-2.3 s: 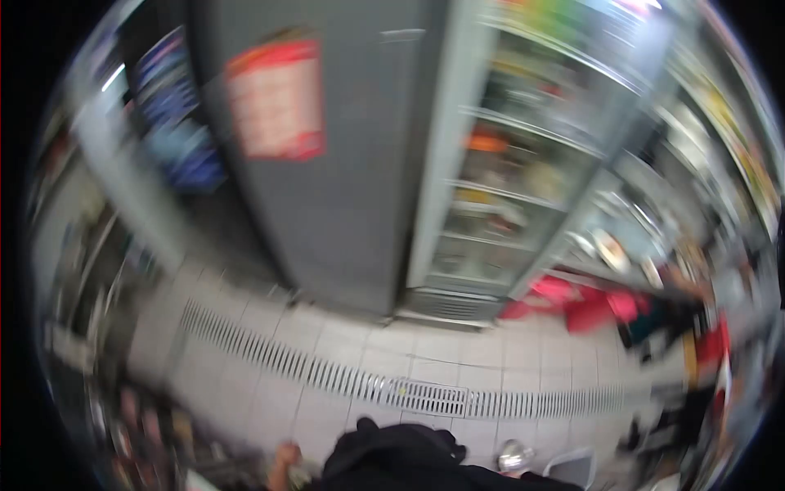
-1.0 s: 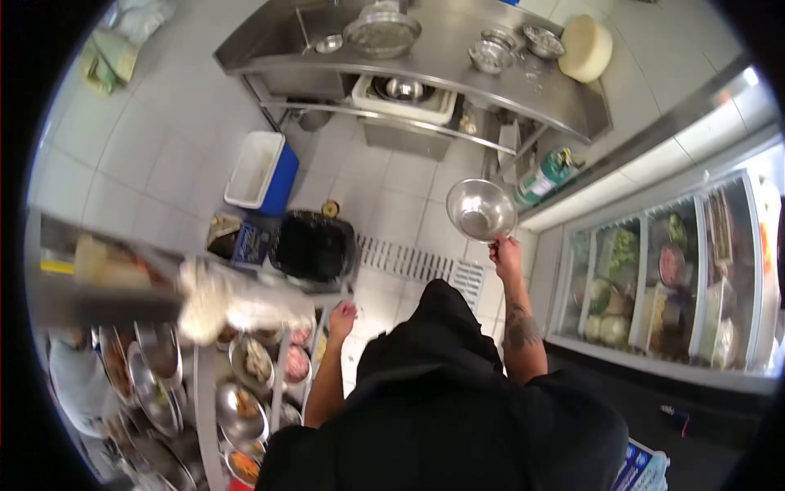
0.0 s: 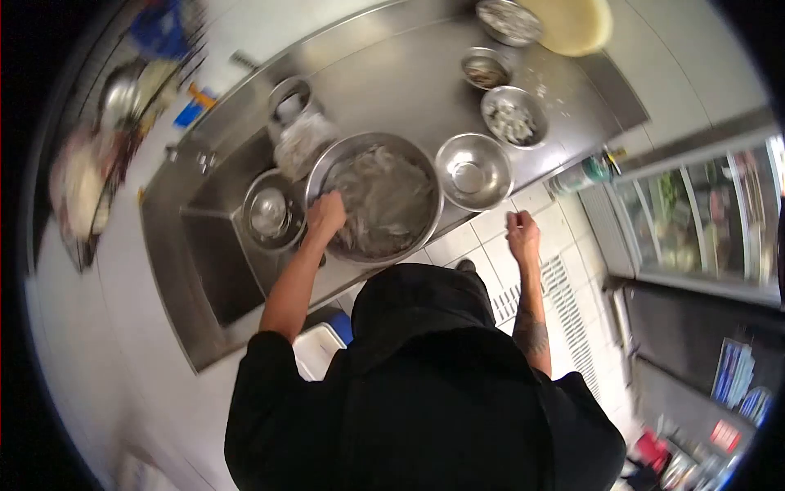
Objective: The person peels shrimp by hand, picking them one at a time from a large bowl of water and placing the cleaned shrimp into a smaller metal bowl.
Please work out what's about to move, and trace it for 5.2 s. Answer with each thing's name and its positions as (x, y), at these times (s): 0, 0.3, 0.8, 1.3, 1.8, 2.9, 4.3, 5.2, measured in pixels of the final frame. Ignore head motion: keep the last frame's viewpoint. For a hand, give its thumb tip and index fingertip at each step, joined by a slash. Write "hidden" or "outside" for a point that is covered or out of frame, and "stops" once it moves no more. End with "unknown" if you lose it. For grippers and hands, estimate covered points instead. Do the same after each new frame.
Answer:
raw grey shrimp: hidden hidden (367, 194) (442, 149) (465, 151) (480, 166) (473, 157) (480, 166)
left hand: (338, 207)/(336, 200) (346, 223)/(343, 204) (363, 189)/(356, 176) (447, 147)/(449, 133) (466, 143)/(465, 134) (472, 155)/(474, 152) (472, 160)/(474, 152) (466, 159)/(468, 160)
right hand: (508, 209)/(510, 217) (467, 222)/(472, 226) (383, 209)/(385, 191) (440, 182)/(444, 180) (464, 164)/(465, 166) (488, 167)/(492, 178) (478, 155)/(475, 155) (492, 165)/(486, 163)

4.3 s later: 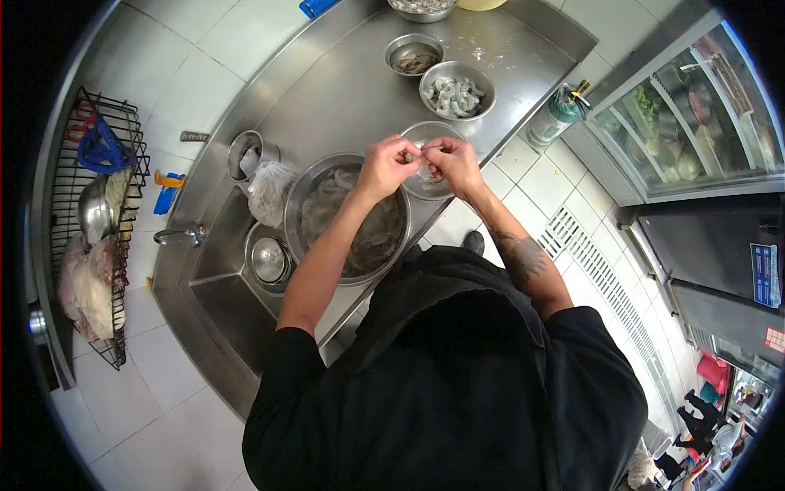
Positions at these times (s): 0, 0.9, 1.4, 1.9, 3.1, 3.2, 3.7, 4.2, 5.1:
raw grey shrimp: (420, 153) (429, 159) (424, 161) (422, 158) (441, 156) (442, 157) (457, 155) (465, 143) hidden
left hand: (419, 157)/(418, 149) (412, 159)/(416, 159) (410, 153)/(416, 155) (412, 158)/(414, 156) (436, 165)/(433, 160) (434, 165)/(429, 161) (447, 167)/(447, 159) (429, 170)/(418, 168) (371, 224)/(363, 219)
right hand: (425, 149)/(423, 150) (442, 154)/(436, 154) (433, 160)/(426, 152) (434, 153)/(430, 150) (445, 150)/(446, 161) (446, 150)/(447, 160) (454, 147)/(456, 156) (462, 141)/(463, 151) (369, 191)/(370, 186)

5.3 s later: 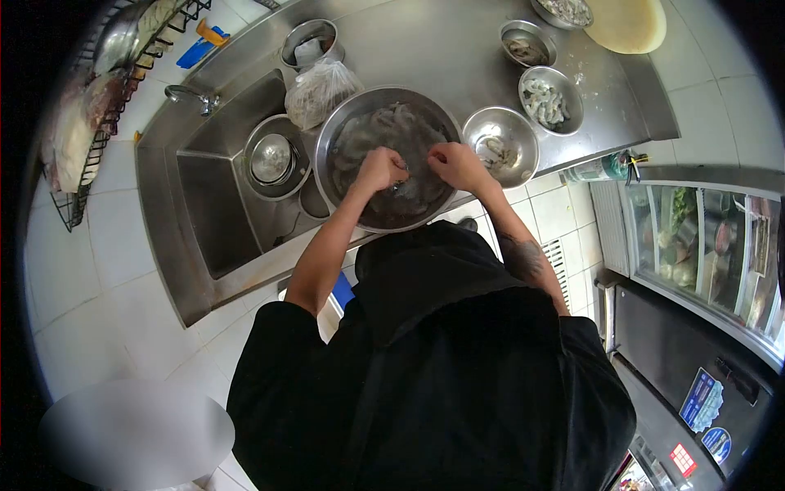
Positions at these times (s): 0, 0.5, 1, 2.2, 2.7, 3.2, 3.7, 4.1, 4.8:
raw grey shrimp: (402, 179) (415, 150) (487, 126) (512, 146) (506, 143) (502, 143) (514, 154) (521, 156) (524, 163)
left hand: (402, 172)/(398, 165) (407, 138)/(409, 135) (486, 122)/(484, 125) (502, 138)/(505, 132) (504, 137)/(502, 133) (499, 135)/(494, 130) (516, 155)/(514, 145) (520, 166)/(518, 154) (516, 165)/(516, 158)
right hand: (432, 156)/(432, 152) (423, 140)/(418, 150) (491, 129)/(488, 135) (524, 153)/(526, 151) (518, 140)/(515, 148) (513, 141)/(510, 147) (521, 141)/(519, 145) (523, 144)/(519, 149) (527, 155)/(525, 154)

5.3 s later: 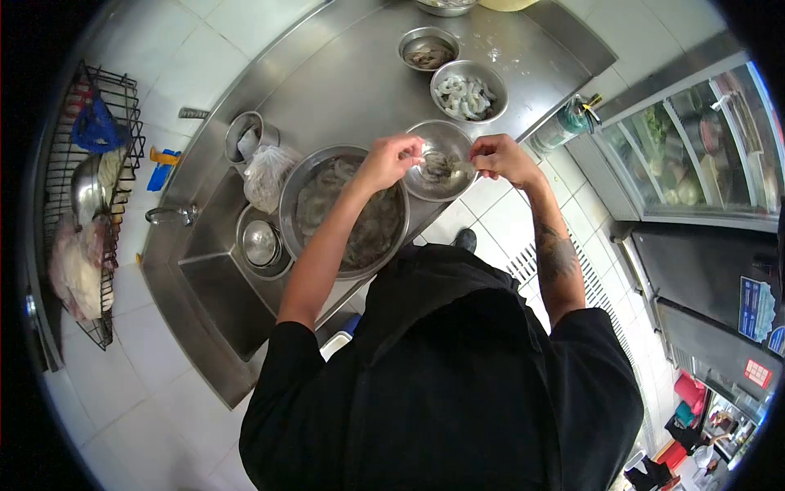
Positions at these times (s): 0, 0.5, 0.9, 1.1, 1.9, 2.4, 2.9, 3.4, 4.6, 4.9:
raw grey shrimp: hidden hidden hidden hidden (334, 171) (414, 137) (438, 154) (439, 164) (432, 155) (439, 156)
left hand: (423, 160)/(419, 152) (345, 186)/(341, 178) (367, 222)/(356, 203) (358, 229)/(345, 217) (337, 178)/(331, 170) (420, 135)/(415, 129) (436, 149)/(439, 149) (429, 156)/(431, 152) (427, 157)/(425, 153) (434, 162)/(436, 148)
right hand: (474, 157)/(473, 157) (509, 160)/(508, 162) (505, 188)/(500, 181) (404, 211)/(398, 205) (346, 192)/(349, 186) (444, 163)/(447, 164) (454, 163)/(449, 154) (448, 171)/(453, 177) (431, 145)/(433, 155) (435, 143)/(436, 153)

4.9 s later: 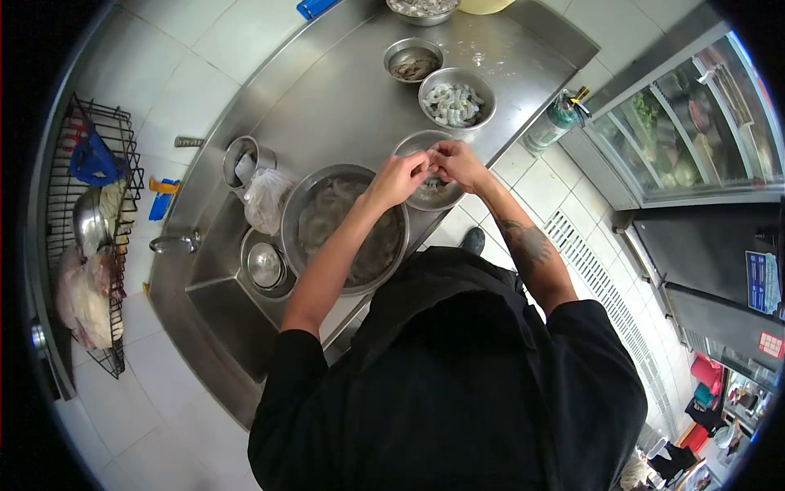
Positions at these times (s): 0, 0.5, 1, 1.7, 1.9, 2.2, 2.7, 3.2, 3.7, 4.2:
raw grey shrimp: (432, 164) (441, 159) (443, 163) (444, 170) (439, 175) (441, 180) (430, 178) (438, 171) (444, 163) (440, 176)
left hand: (428, 170)/(428, 157) (441, 168)/(434, 162) (436, 164)/(430, 157) (440, 178)/(431, 174) (437, 185)/(425, 183) (437, 192)/(431, 185) (425, 190)/(418, 183) (439, 180)/(438, 163) (434, 161)/(438, 158) (429, 172)/(433, 166)
right hand: (427, 152)/(429, 161) (437, 152)/(441, 162) (447, 145)/(451, 157) (442, 153)/(444, 165) (442, 156)/(444, 166) (435, 174)/(436, 172) (434, 177)/(436, 173) (443, 168)/(444, 164) (452, 170)/(453, 165) (445, 177)/(446, 173)

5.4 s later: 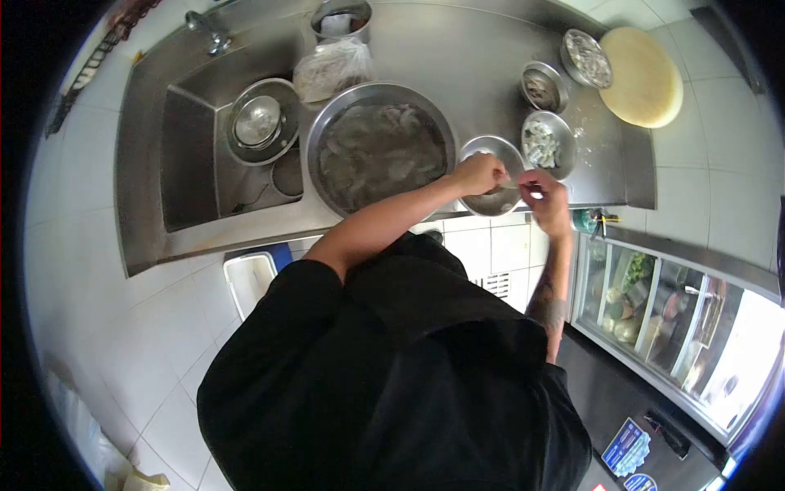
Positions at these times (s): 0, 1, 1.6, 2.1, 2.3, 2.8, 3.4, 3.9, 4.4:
raw grey shrimp: hidden (388, 130) (437, 124) (498, 139) (496, 160) (498, 170) (496, 167) (509, 174) (514, 181)
left hand: (505, 175)/(501, 174) (384, 135)/(386, 126) (436, 124)/(442, 116) (497, 144)/(496, 137) (493, 160)/(497, 153) (492, 160)/(489, 153) (498, 164)/(494, 158) (502, 182)/(503, 170) (504, 177)/(525, 172)
right hand: (525, 186)/(524, 176) (419, 149)/(422, 132) (442, 136)/(445, 129) (496, 175)/(502, 172) (502, 173)/(507, 166) (511, 183)/(510, 188) (507, 160)/(497, 172) (510, 165)/(502, 174) (508, 175)/(507, 172)

